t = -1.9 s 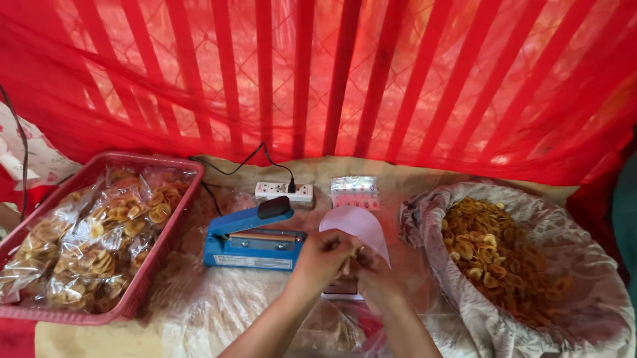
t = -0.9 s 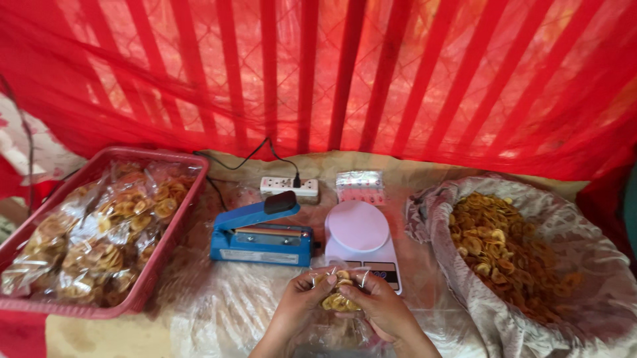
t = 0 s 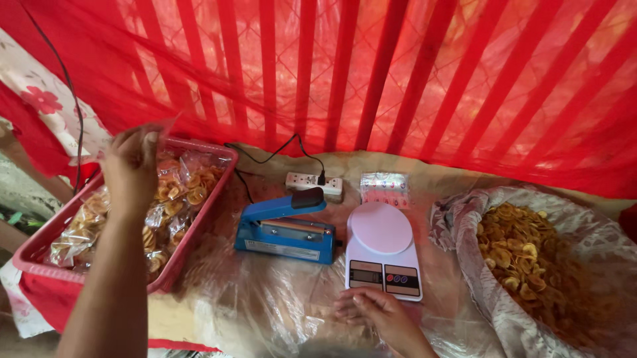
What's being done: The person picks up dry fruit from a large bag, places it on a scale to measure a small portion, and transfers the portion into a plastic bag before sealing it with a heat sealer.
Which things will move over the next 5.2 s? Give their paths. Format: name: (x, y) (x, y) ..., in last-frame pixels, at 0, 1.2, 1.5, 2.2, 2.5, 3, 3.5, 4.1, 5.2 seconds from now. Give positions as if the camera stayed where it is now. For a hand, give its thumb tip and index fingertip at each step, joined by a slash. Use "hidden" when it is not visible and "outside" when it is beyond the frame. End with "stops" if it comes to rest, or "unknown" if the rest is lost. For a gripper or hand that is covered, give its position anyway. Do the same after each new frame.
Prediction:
small clear plastic bag: hidden hidden (418, 235) (388, 250) (385, 246) (391, 261) (394, 263) (401, 260) (396, 257)
left hand: (151, 134)/(157, 134) (364, 244)/(370, 228) (366, 244)/(371, 229) (370, 250)/(373, 255) (370, 251)/(354, 238) (389, 247)/(383, 251) (388, 254)/(380, 256) (394, 272)/(400, 261) (377, 258)/(388, 238)
right hand: (359, 297)/(345, 296) (417, 249)/(418, 237) (432, 240)/(431, 236) (417, 255)/(414, 249) (407, 254)/(407, 255) (398, 258)/(396, 257) (405, 251)/(406, 247) (421, 261)/(411, 239) (562, 290)/(566, 278)

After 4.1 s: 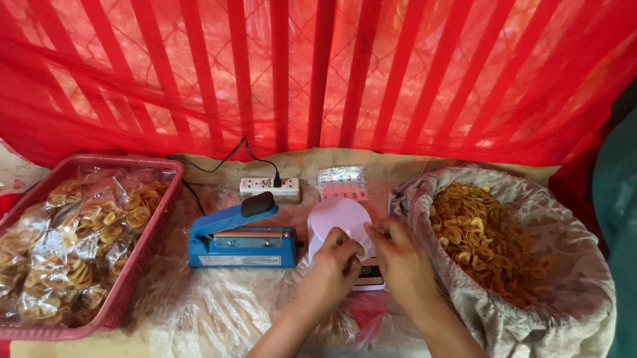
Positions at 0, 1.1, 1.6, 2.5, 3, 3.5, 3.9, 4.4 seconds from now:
small clear plastic bag: (362, 249) (357, 247) (355, 249) (351, 251) (348, 249) stops
left hand: (357, 262)/(361, 250) (339, 250)/(348, 230) (339, 252)/(347, 231) (334, 256)/(342, 235) (331, 253)/(340, 234) stops
right hand: (380, 247)/(369, 227) (501, 251)/(503, 239) (472, 249)/(482, 225) (526, 257)/(532, 252) (539, 238)/(541, 238) (524, 241)/(531, 234) (514, 276)/(515, 262) (518, 265)/(518, 248)

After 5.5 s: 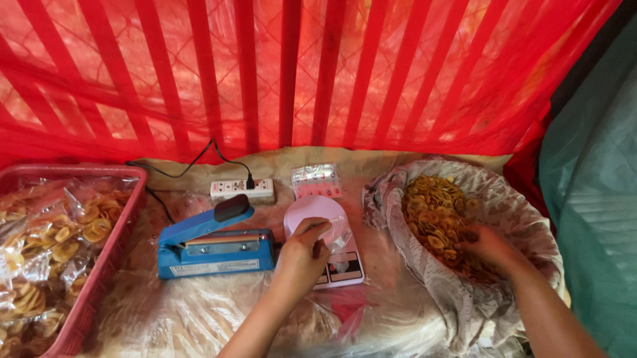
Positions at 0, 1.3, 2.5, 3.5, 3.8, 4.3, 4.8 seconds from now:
small clear plastic bag: (337, 242) (340, 233) (327, 221) (330, 226) (331, 226) (340, 231) (334, 230)
handful of banana chips: (466, 236) (346, 225) hidden hidden hidden hidden hidden
handful of banana chips: hidden hidden hidden (475, 243) (470, 225) (343, 195) (337, 209)
left hand: (321, 246)/(328, 225) (334, 230)/(336, 211) (316, 220)/(321, 200) (318, 223)/(324, 208) (322, 223)/(328, 205) (334, 222)/(339, 203) (333, 219)/(331, 203)
right hand: (457, 247)/(460, 230) (344, 219)/(344, 211) (427, 195)/(425, 198) (474, 245)/(471, 232) (471, 227)/(468, 213) (345, 195)/(341, 179) (341, 221)/(332, 199)

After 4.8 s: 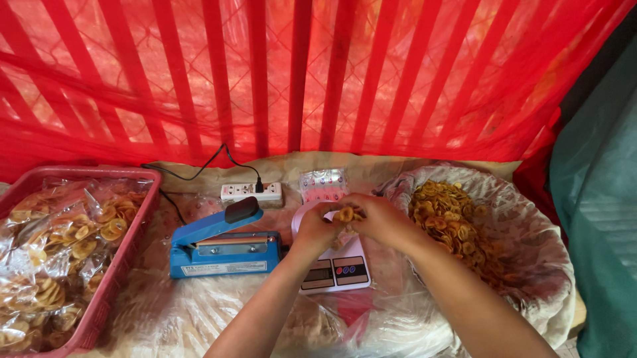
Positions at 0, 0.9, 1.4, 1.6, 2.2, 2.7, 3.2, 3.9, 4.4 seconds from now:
small clear plastic bag: (343, 235) (346, 228) (328, 220) (331, 221) (330, 224) (334, 227) (345, 231) stops
handful of banana chips: hidden hidden hidden (454, 257) (468, 238) (464, 221) (351, 201) (350, 212) (343, 216)
left hand: (342, 224)/(341, 208) (335, 222)/(339, 205) (316, 213)/(320, 192) (321, 213)/(324, 195) (319, 217)/(320, 197) (322, 221)/(326, 203) (337, 224)/(337, 205) (343, 226)/(346, 206) (343, 224)/(343, 201)
right hand: (350, 226)/(342, 204) (353, 204)/(355, 199) (462, 249)/(482, 256) (451, 262)/(458, 246) (470, 241)/(470, 234) (460, 226)/(460, 220) (352, 206)/(347, 196) (348, 215)/(353, 198) (346, 209)/(344, 198)

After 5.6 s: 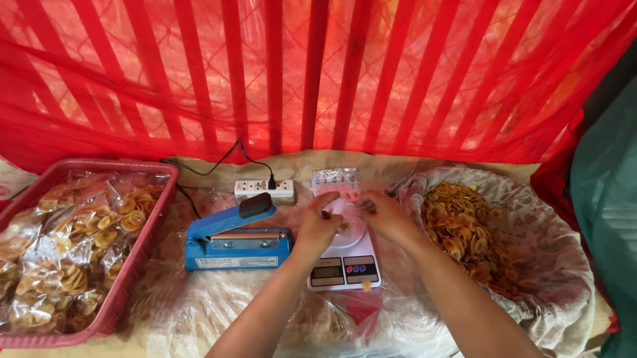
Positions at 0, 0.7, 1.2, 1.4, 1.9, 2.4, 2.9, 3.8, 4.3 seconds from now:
single banana chip: (366, 284) (366, 284) (366, 284) (374, 285) (339, 210) hidden hidden hidden hidden
left hand: (340, 218)/(338, 194) (331, 215)/(332, 191) (332, 212)/(334, 188) (334, 213)/(334, 189) (340, 217)/(341, 196) (334, 209)/(338, 204) (323, 216)/(329, 213) (312, 218)/(313, 208) (320, 255)/(334, 240)
right hand: (360, 213)/(360, 205) (389, 221)/(387, 218) (377, 274)/(375, 261) (374, 289)/(376, 281) (349, 214)/(347, 202) (361, 210)/(363, 207) (358, 218)/(355, 215) (393, 261)/(388, 245) (465, 254)/(476, 242)

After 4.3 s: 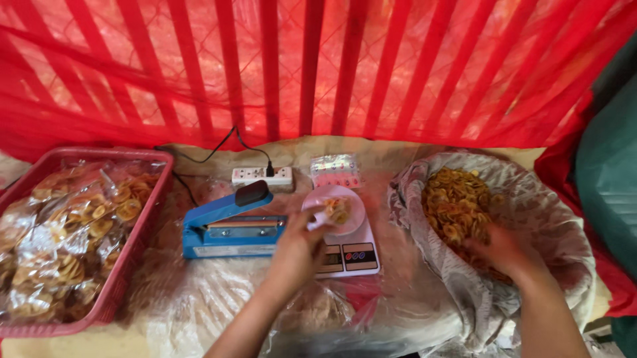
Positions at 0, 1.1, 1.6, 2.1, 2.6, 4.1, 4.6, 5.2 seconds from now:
small clear plastic bag: (335, 211) (346, 214) (345, 213) (352, 205) (360, 199) (364, 225) (362, 237) (348, 220)
pinch of banana chips: hidden (452, 205) (350, 200) hidden hidden hidden hidden hidden
left hand: (319, 245)/(334, 229) (341, 208)/(352, 191) (343, 208)/(354, 191) (334, 207)/(348, 196) (341, 190)/(339, 186) (333, 221)/(339, 220) (347, 233)/(351, 229) (330, 206)/(335, 209)
right hand: (467, 242)/(479, 230) (460, 206)/(456, 193) (359, 208)/(357, 192) (366, 201)/(359, 192) (380, 198)/(373, 188) (373, 207)/(373, 191) (362, 197)/(357, 186) (377, 200)/(374, 184)

